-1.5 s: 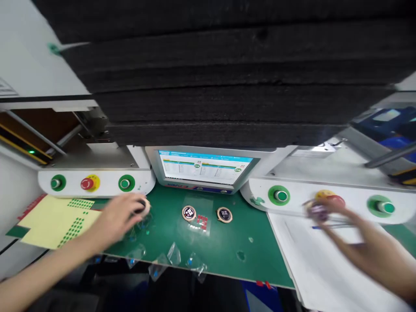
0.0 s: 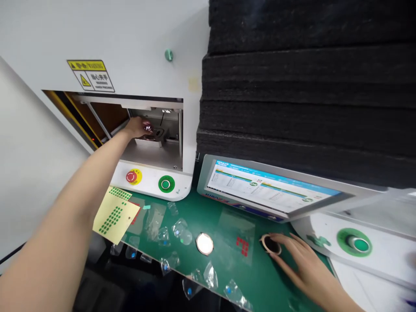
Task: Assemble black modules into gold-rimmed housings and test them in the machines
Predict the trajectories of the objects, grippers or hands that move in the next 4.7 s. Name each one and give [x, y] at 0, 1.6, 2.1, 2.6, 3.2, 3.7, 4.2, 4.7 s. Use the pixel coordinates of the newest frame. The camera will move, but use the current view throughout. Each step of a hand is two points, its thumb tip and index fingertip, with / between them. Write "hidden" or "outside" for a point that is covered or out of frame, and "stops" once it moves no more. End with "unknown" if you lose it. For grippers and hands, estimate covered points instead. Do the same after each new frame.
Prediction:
gold-rimmed watch housing: [272, 244] hidden hidden hidden [415, 181] [415, 181] [415, 181] hidden
gold-rimmed watch housing: [205, 244] [205, 244] [205, 244] [205, 244] [205, 240] [228, 272] outside hidden

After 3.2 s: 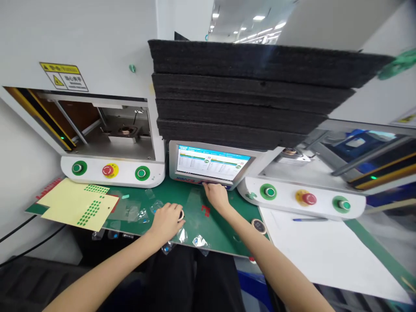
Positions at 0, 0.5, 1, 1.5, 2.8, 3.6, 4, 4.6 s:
gold-rimmed watch housing: [179, 214] [194, 226] outside outside outside [177, 276] [186, 275] [207, 301]
clear protective film with blue tab: [200, 244] [200, 244] [200, 244] [200, 244] [200, 244] [200, 244] [221, 265] [211, 305]
left hand: [181, 221]/[182, 214] [202, 227]/[199, 223] outside/[245, 311] outside outside [186, 271]/[181, 270] [195, 270]/[191, 271] [211, 293]/[215, 293]
right hand: [204, 192]/[208, 189] [210, 218]/[212, 228] outside outside outside [211, 254]/[206, 268] [226, 275]/[222, 304] outside

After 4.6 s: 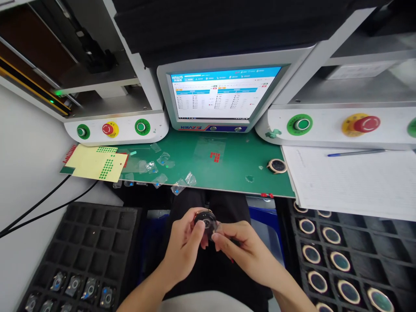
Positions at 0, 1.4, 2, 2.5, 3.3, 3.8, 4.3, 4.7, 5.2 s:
gold-rimmed watch housing: [206, 223] [377, 260] [364, 264] stops
gold-rimmed watch housing: [277, 166] [277, 166] [277, 166] [277, 161] [217, 222] [218, 234] [218, 236] [218, 238] [208, 232]
left hand: [206, 217]/[214, 218] [248, 221]/[249, 215] [231, 217]/[232, 214] [214, 221]/[219, 218] [221, 218]/[226, 222] [224, 239]/[228, 232] [226, 242]/[229, 233] [226, 246]/[229, 241] [215, 238]/[219, 231]
right hand: [210, 233]/[213, 256] [357, 256]/[371, 258] [401, 252]/outside [275, 163]/[279, 150] [241, 250]/[234, 212] [234, 235]/[234, 241] [235, 237]/[238, 239] [229, 247]/[234, 252] [228, 231]/[228, 226]

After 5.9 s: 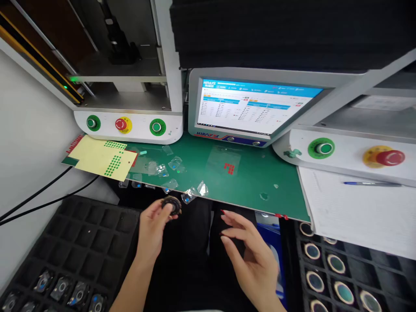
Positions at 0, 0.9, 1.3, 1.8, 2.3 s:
gold-rimmed watch housing: [171, 206] [209, 242] [228, 244] [237, 245] [386, 290]
clear protective film with blue tab: [188, 196] [215, 224] [231, 244] [229, 242] hidden
left hand: [174, 203]/[174, 202] [214, 245]/[216, 242] [227, 230]/[230, 237] [238, 241]/[239, 240] [276, 257]/[266, 240]
right hand: [224, 235]/[222, 233] [225, 223]/[238, 207] [250, 244]/[266, 222] [243, 241]/[265, 223] [358, 267]/[380, 269]

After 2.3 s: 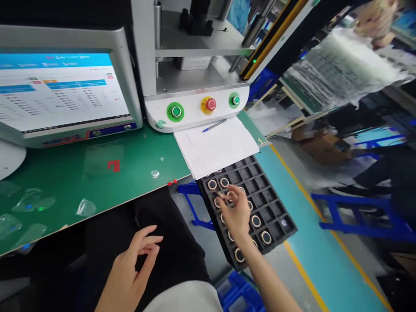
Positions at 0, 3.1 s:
left hand: [157, 243]/[156, 228] outside

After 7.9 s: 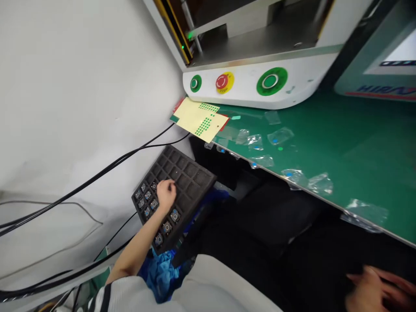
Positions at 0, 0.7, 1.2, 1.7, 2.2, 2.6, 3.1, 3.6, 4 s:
gold-rimmed watch housing: hidden [157, 180] outside outside outside outside outside outside outside
left hand: [178, 181]/[176, 181] [163, 180]/[159, 175] outside outside outside unknown

